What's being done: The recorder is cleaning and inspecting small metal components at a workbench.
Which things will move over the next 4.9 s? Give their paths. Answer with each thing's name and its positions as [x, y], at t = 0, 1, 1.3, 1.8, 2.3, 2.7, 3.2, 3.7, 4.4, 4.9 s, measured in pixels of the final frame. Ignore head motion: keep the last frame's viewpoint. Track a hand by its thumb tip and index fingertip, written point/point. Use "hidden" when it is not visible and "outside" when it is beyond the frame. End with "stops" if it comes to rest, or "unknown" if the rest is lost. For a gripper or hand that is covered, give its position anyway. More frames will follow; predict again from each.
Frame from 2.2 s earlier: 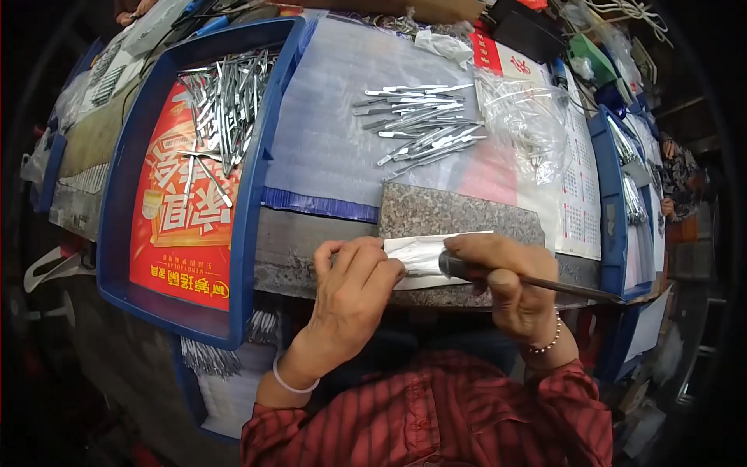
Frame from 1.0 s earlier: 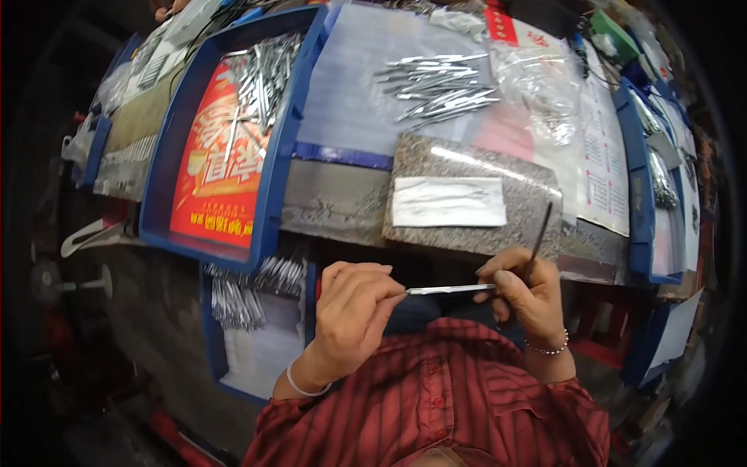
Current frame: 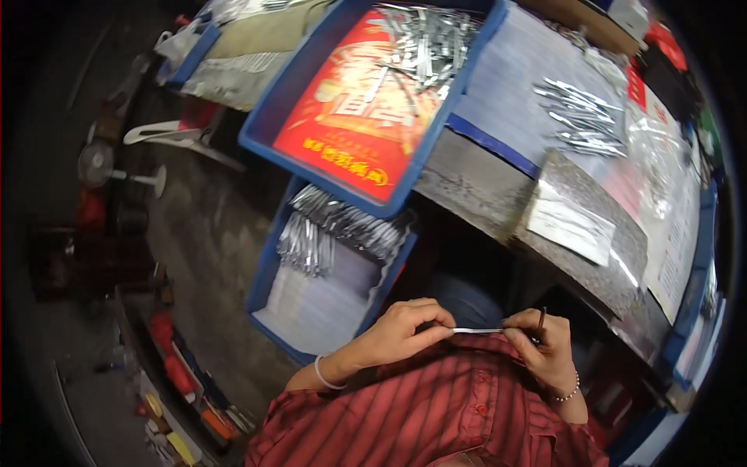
dark-handled screwdriver: [539, 328] [514, 318] [589, 327] [577, 331] [635, 328] [633, 336] [640, 153] [663, 175] [679, 274] [575, 363]
slim silver metal strip: hidden hidden hidden hidden hidden [575, 320] [524, 320] [523, 317] [543, 335] [544, 327]
left hand: [446, 333]/[450, 327] [333, 264]/[335, 258] [522, 227]/[533, 219] [592, 104]/[588, 97] [632, 207]/[634, 199] [560, 328]/[568, 314] [518, 316]/[518, 308] [516, 306]/[524, 298] [539, 324]/[548, 318] [536, 298]/[547, 295]
right hand: [508, 333]/[509, 327] [503, 324]/[499, 319] [569, 325]/[559, 314] [563, 334]/[561, 325] [613, 324]/[626, 295] [603, 334]/[602, 327] [638, 171]/[643, 169] [660, 195]/[660, 189] [658, 263]/[658, 253] [555, 353]/[561, 334]

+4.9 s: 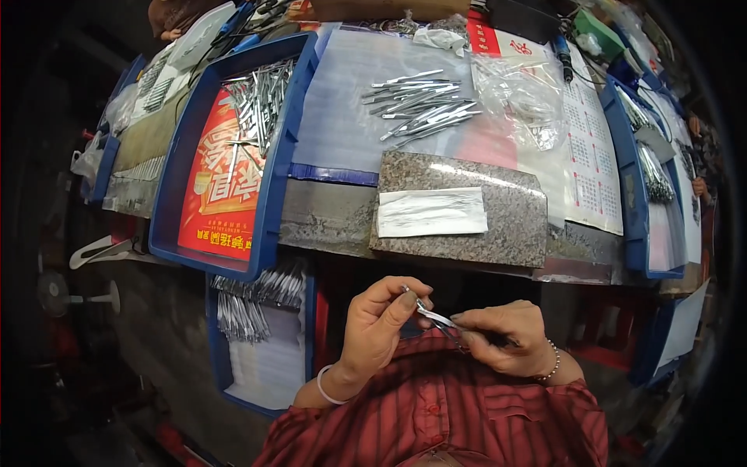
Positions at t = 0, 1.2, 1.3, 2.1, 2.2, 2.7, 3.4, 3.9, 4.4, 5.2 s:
dark-handled screwdriver: [490, 337] [472, 356] [469, 356] [487, 234] [492, 246] [506, 248] [514, 246] [563, 263] [525, 288] [514, 240]
folded white paper pad: [432, 211] [432, 211] [432, 211] [432, 211] [438, 219] [443, 226] [445, 227] [439, 223] [435, 224] [430, 221]
slim silver metal strip: [433, 319] [431, 314] [432, 314] [434, 226] [441, 231] [446, 236] [443, 239] [455, 241] [442, 241] [434, 243]
left hand: [409, 297]/[424, 288] [411, 296]/[427, 290] [411, 296]/[426, 290] [403, 234]/[402, 225] [409, 234]/[409, 226] [416, 240]/[418, 228] [415, 246]/[419, 235] [423, 257]/[428, 242] [404, 253]/[409, 242] [401, 249]/[404, 241]
right hand: [463, 336]/[456, 318] [444, 337]/[438, 314] [443, 338]/[436, 314] [484, 246]/[481, 224] [488, 256]/[483, 235] [499, 258]/[491, 240] [472, 245]/[476, 231] [564, 294]/[543, 237] [448, 272]/[456, 252] [508, 231]/[475, 222]

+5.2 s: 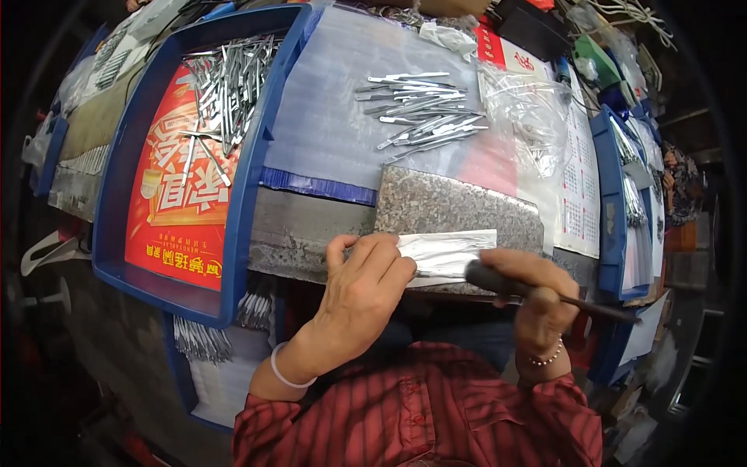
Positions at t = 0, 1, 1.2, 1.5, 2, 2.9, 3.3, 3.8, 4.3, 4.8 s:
dark-handled screwdriver: [543, 293] hidden hidden hidden [561, 337] [553, 296] [579, 310] [525, 304] [514, 321] [556, 290]
left hand: [400, 280]/[406, 273] [408, 270]/[416, 263] [401, 273]/[405, 265] [404, 271]/[407, 264] [406, 275]/[409, 269] [402, 274]/[409, 266] [389, 284]/[393, 280] [209, 364]/[206, 364] [212, 351]/[209, 349] [359, 368]/[369, 361]

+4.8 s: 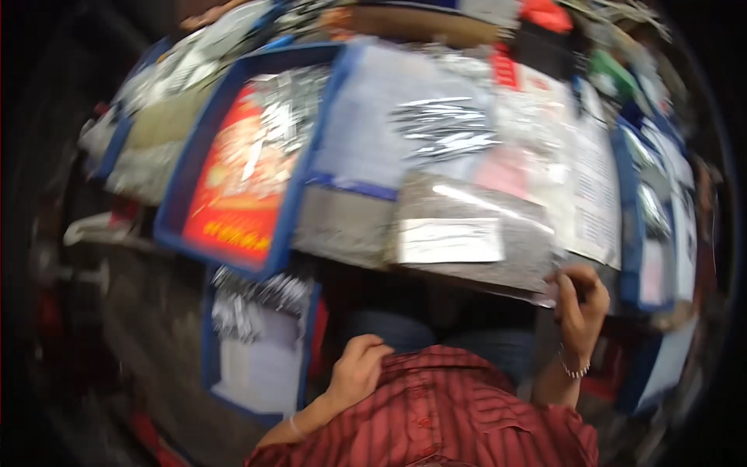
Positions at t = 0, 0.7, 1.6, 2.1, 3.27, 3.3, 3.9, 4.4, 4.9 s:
dark-handled screwdriver: [561, 286] [550, 165] [550, 300] [531, 308] [558, 326] [559, 326] [474, 359] [452, 373] [480, 373]
slim silver metal strip: hidden hidden hidden hidden [451, 277] [446, 288] [424, 336] [415, 325] [441, 325]
small white plastic insert: hidden hidden [524, 281] [502, 296] [512, 306] [513, 307] [429, 329] [414, 320] [440, 323]
left hand: [377, 357]/[387, 349] [350, 329]/[364, 324] [421, 167]/[416, 163] [428, 167]/[421, 161] [451, 293]/[458, 280] [446, 299]/[454, 286] [405, 312]/[427, 308] [401, 310]/[422, 308] [424, 316]/[433, 308]
right hand: [562, 278]/[560, 278] [555, 187]/[557, 179] [533, 304]/[536, 286] [512, 318]/[513, 302] [519, 327]/[521, 317] [518, 327]/[520, 316] [453, 356]/[446, 331] [434, 352]/[427, 330] [462, 346]/[456, 329]

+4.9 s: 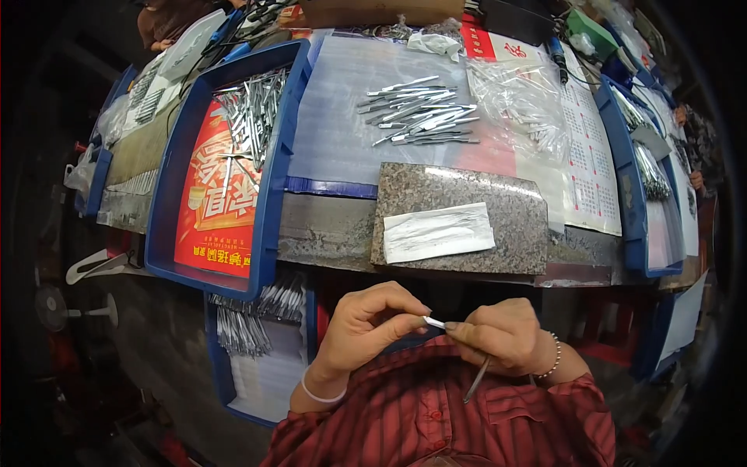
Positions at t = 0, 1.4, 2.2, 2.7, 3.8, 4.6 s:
dark-handled screwdriver: [482, 369] [488, 265] [553, 258] [553, 270] [467, 309] [391, 339]
slim silver metal strip: [435, 323] [426, 258] [434, 249] [430, 247] [399, 331] hidden
left hand: [416, 317]/[425, 308] [403, 264]/[407, 252] [395, 262]/[397, 252] [390, 260]/[389, 255] [370, 340]/[372, 331] [239, 352]/[238, 351]
right hand: [461, 342]/[451, 327] [439, 262]/[445, 247] [543, 240]/[507, 231] [552, 257]/[523, 258] [429, 324]/[425, 317] [376, 354]/[375, 343]

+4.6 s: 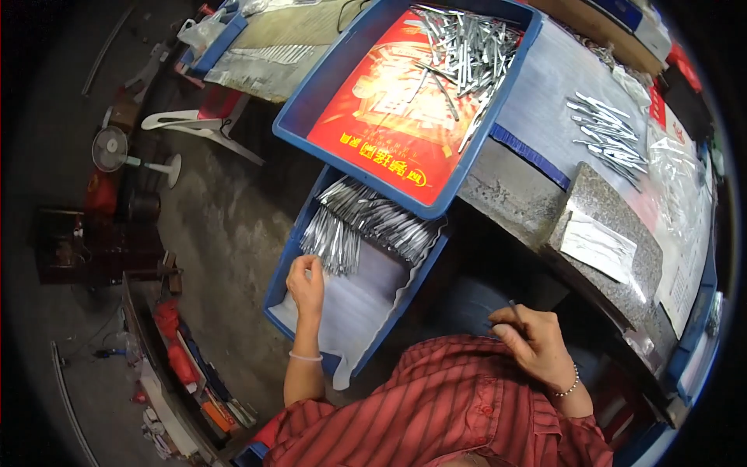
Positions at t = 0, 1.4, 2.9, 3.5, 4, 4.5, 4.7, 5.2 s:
dark-handled screwdriver: [518, 321] [547, 333] [664, 190] [668, 311] [649, 326] [622, 338] [599, 346] [588, 363]
slim silver metal strip: hidden hidden [543, 325] [576, 334] [564, 338] [552, 342] [558, 340] [565, 333]
small white plastic insert: hidden hidden hidden [616, 317] [590, 323] [581, 320] [571, 321] [566, 319]
left hand: [318, 260]/[317, 259] [564, 143]/[558, 133] [528, 310]/[536, 309] [568, 315]/[574, 310] [566, 325]/[568, 319] [556, 319]/[558, 315] [558, 308]/[561, 305] [560, 295]/[567, 293]
right hand: [498, 329]/[498, 317] [542, 344]/[542, 334] [669, 209]/[669, 201] [639, 310]/[644, 303] [614, 323]/[623, 316] [598, 333]/[605, 322] [581, 345]/[586, 332] [569, 353]/[578, 329]

